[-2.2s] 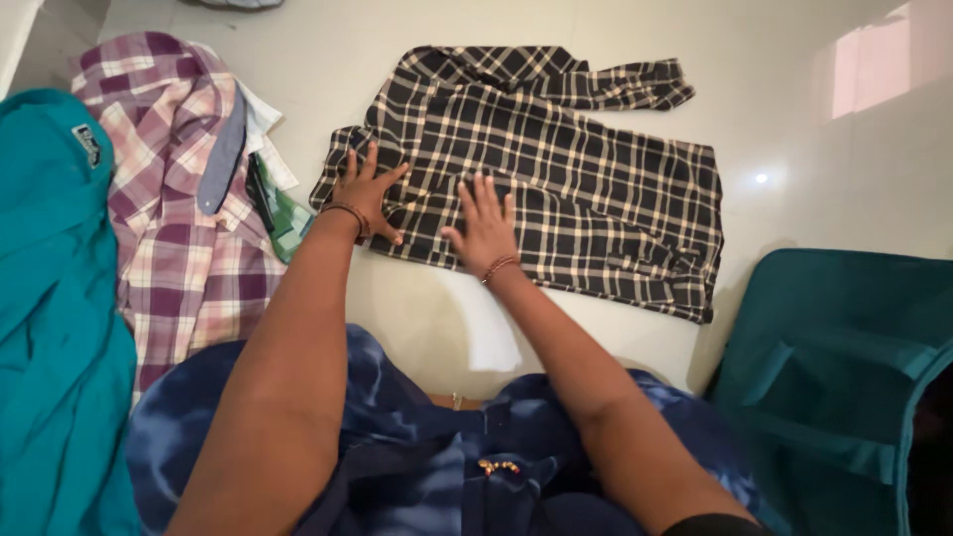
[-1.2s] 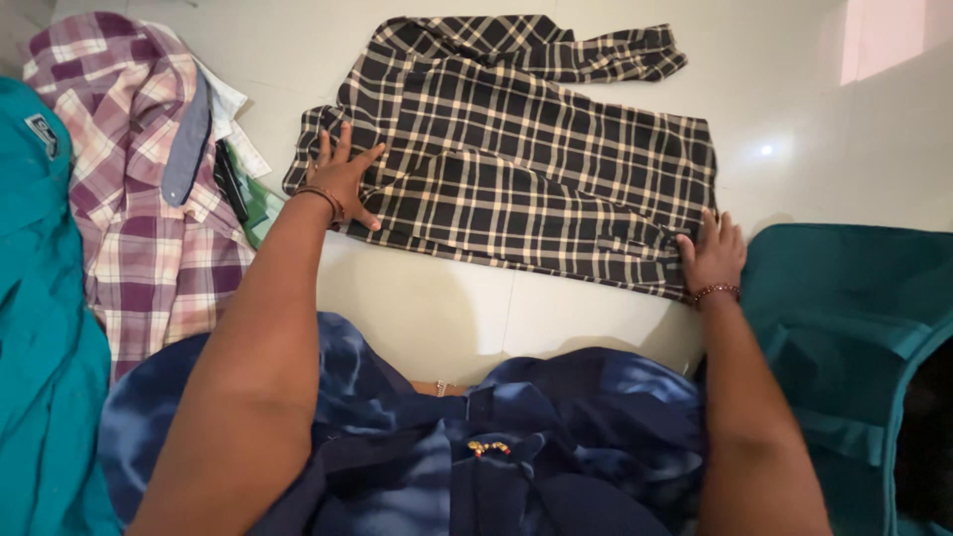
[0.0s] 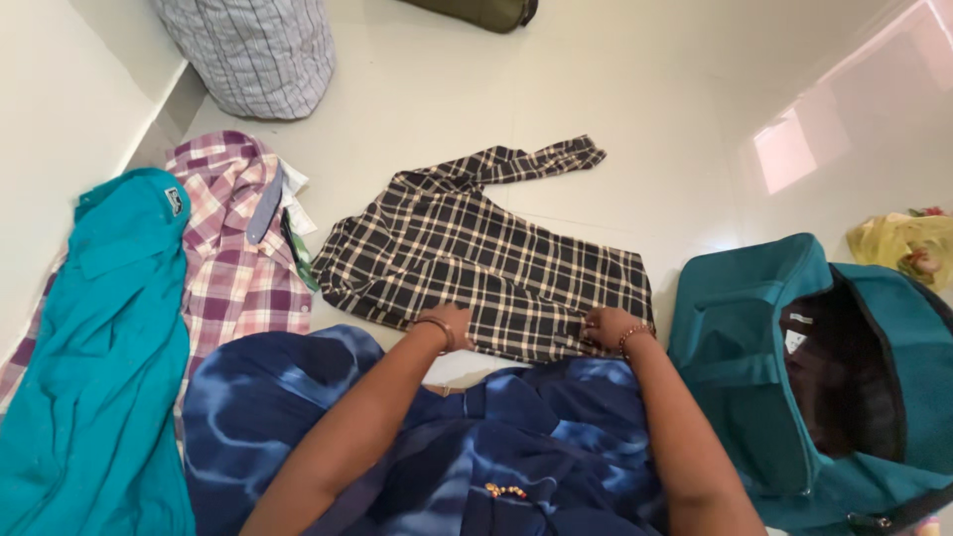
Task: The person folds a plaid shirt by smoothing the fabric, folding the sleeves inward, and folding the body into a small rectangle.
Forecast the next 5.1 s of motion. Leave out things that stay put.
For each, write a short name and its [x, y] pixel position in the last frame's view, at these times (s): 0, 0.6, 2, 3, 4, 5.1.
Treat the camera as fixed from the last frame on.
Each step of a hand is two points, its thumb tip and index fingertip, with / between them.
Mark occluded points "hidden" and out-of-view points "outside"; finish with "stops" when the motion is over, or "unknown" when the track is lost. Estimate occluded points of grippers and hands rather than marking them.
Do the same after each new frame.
black and cream plaid shirt: [484, 275] [476, 289] [481, 298] [491, 304] [487, 305] [481, 294]
left hand: [472, 349]/[466, 324] [478, 369]/[492, 320] [465, 252]/[469, 249] [447, 221]/[439, 236] [391, 334]/[380, 330] [404, 230]/[396, 229]
right hand: [588, 335]/[589, 325] [570, 259]/[567, 259] [547, 302]/[540, 293] [642, 296]/[646, 293] [649, 326]/[652, 322] [638, 282]/[640, 283]

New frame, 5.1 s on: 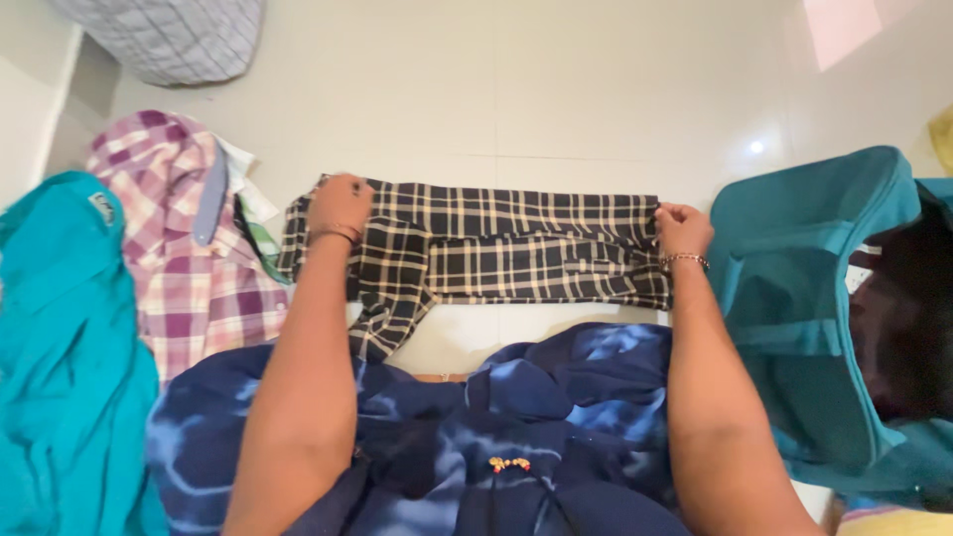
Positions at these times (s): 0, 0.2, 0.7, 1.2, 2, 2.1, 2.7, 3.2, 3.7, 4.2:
left hand: [367, 190]/[359, 187] [345, 187]/[320, 180] [328, 189]/[330, 185] [351, 201]/[327, 178] [450, 215]/[434, 189] [465, 232]/[449, 200] [463, 236]/[450, 200] [464, 238]/[452, 202] [430, 209]/[396, 184] [375, 183]/[328, 169]
right hand: [658, 210]/[661, 210] [663, 214]/[676, 208] [655, 210]/[668, 195] [637, 225]/[670, 187] [583, 223]/[595, 190] [541, 230]/[548, 191] [512, 243]/[516, 203] [567, 212]/[599, 186] [525, 233]/[538, 195] [524, 232]/[537, 193]

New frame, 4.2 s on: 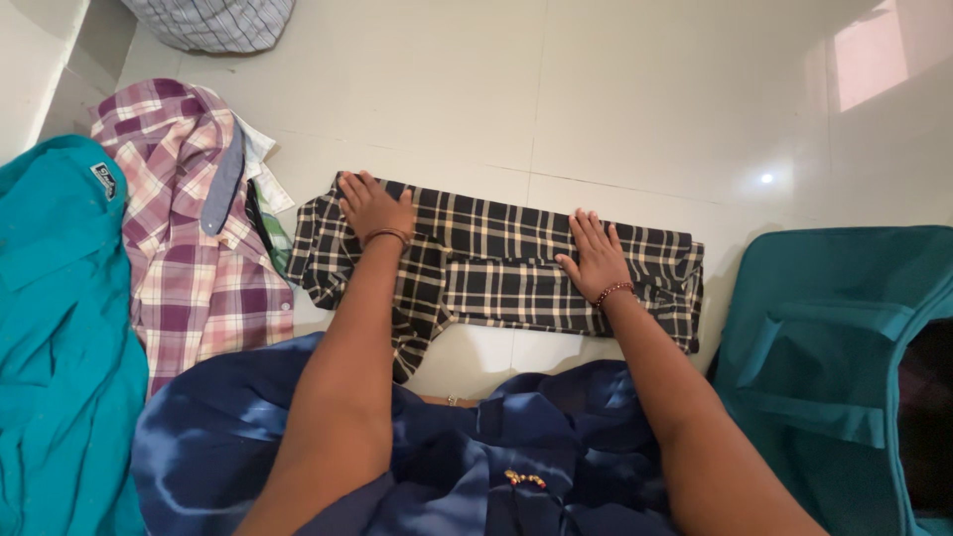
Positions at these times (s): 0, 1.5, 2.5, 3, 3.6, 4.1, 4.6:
black and cream plaid shirt: [494, 262] [494, 262] [494, 262] [494, 262] [494, 262] [497, 249] [509, 238]
left hand: [408, 187]/[361, 168] [509, 262]/[511, 225] [504, 258]/[503, 222] [441, 199]/[420, 174] [381, 143]/[369, 123] [405, 389]/[386, 360] [427, 268]/[403, 291]
right hand: [557, 255]/[574, 217] [556, 253]/[577, 218] [551, 255]/[568, 214] [553, 255]/[571, 214] [564, 255]/[580, 216] [553, 300]/[565, 267] [502, 348]/[506, 314]

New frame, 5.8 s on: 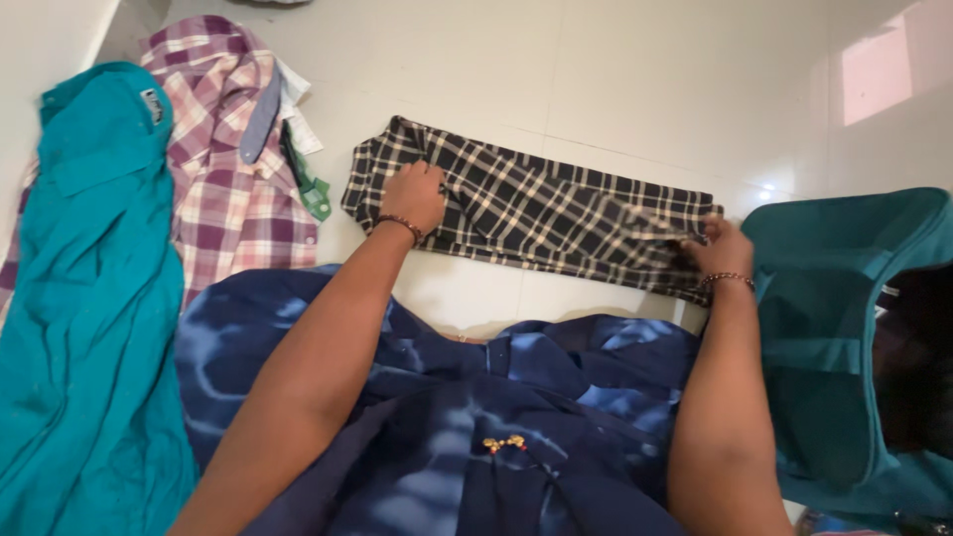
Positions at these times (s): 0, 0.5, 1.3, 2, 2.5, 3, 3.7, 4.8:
left hand: [435, 196]/[436, 185] [445, 242]/[463, 196] [451, 243]/[465, 196] [459, 240]/[465, 194] [458, 236]/[461, 188] [448, 194]/[446, 176] [414, 136]/[407, 140] [422, 116]/[420, 105]
right hand: [688, 240]/[706, 221] [714, 241]/[716, 233] [679, 258]/[692, 243] [709, 228]/[720, 221] [725, 215]/[730, 199] [683, 233]/[695, 212] [695, 229]/[698, 214] [714, 224]/[716, 213]

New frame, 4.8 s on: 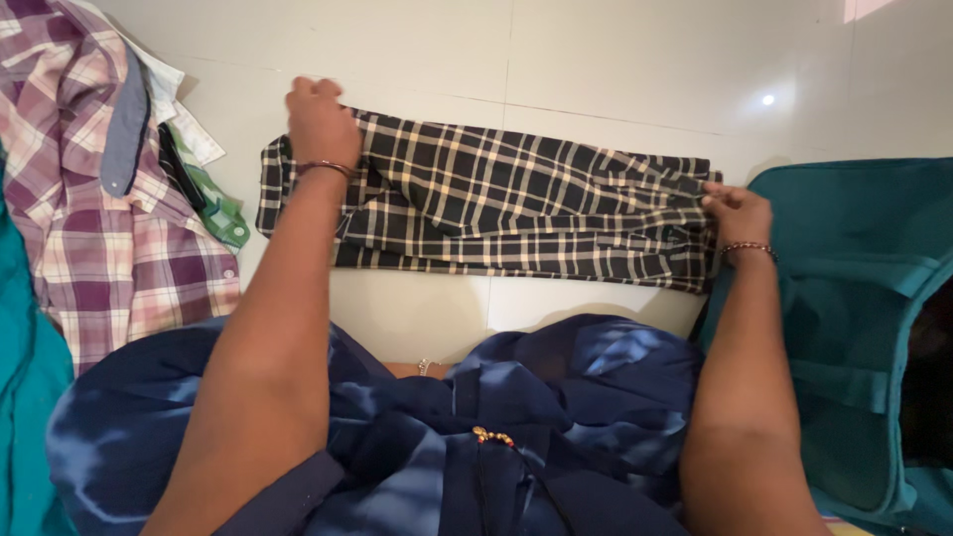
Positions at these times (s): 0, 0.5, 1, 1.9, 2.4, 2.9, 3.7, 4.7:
black and cream plaid shirt: [488, 203] [483, 199] [486, 200] [477, 187] stops
left hand: [344, 112]/[339, 98] [444, 221]/[442, 210] [436, 221]/[441, 212] [481, 184]/[466, 141] [414, 141]/[391, 99] [459, 140]/[443, 95] [489, 181]/[486, 138] [442, 138]/[392, 102]
right hand: [705, 200]/[707, 186] [692, 198]/[691, 186] [689, 194]/[686, 187] [574, 190]/[579, 155] [566, 183]/[570, 149] [563, 181]/[568, 145] [634, 163]/[654, 138] [543, 183]/[552, 144]

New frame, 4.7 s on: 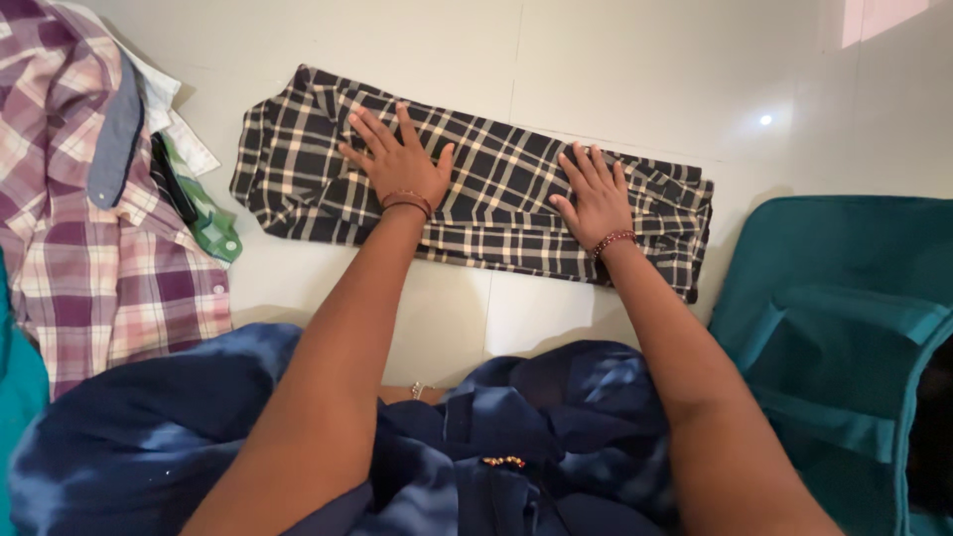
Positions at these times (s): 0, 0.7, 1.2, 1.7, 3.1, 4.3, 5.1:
black and cream plaid shirt: [476, 189] [476, 189] [471, 180] [470, 181] [434, 190] [424, 186] [424, 186]
left hand: [448, 143]/[396, 103] [499, 198]/[495, 152] [505, 199]/[499, 153] [503, 195]/[497, 153] [511, 180]/[526, 188] [529, 225]/[541, 203] [537, 238]/[549, 198]
right hand: [552, 195]/[563, 154] [609, 182]/[629, 151] [703, 204]/[712, 226] [665, 203]/[684, 215] [617, 223]/[623, 207] [577, 240]/[584, 207] [524, 212]/[540, 170]

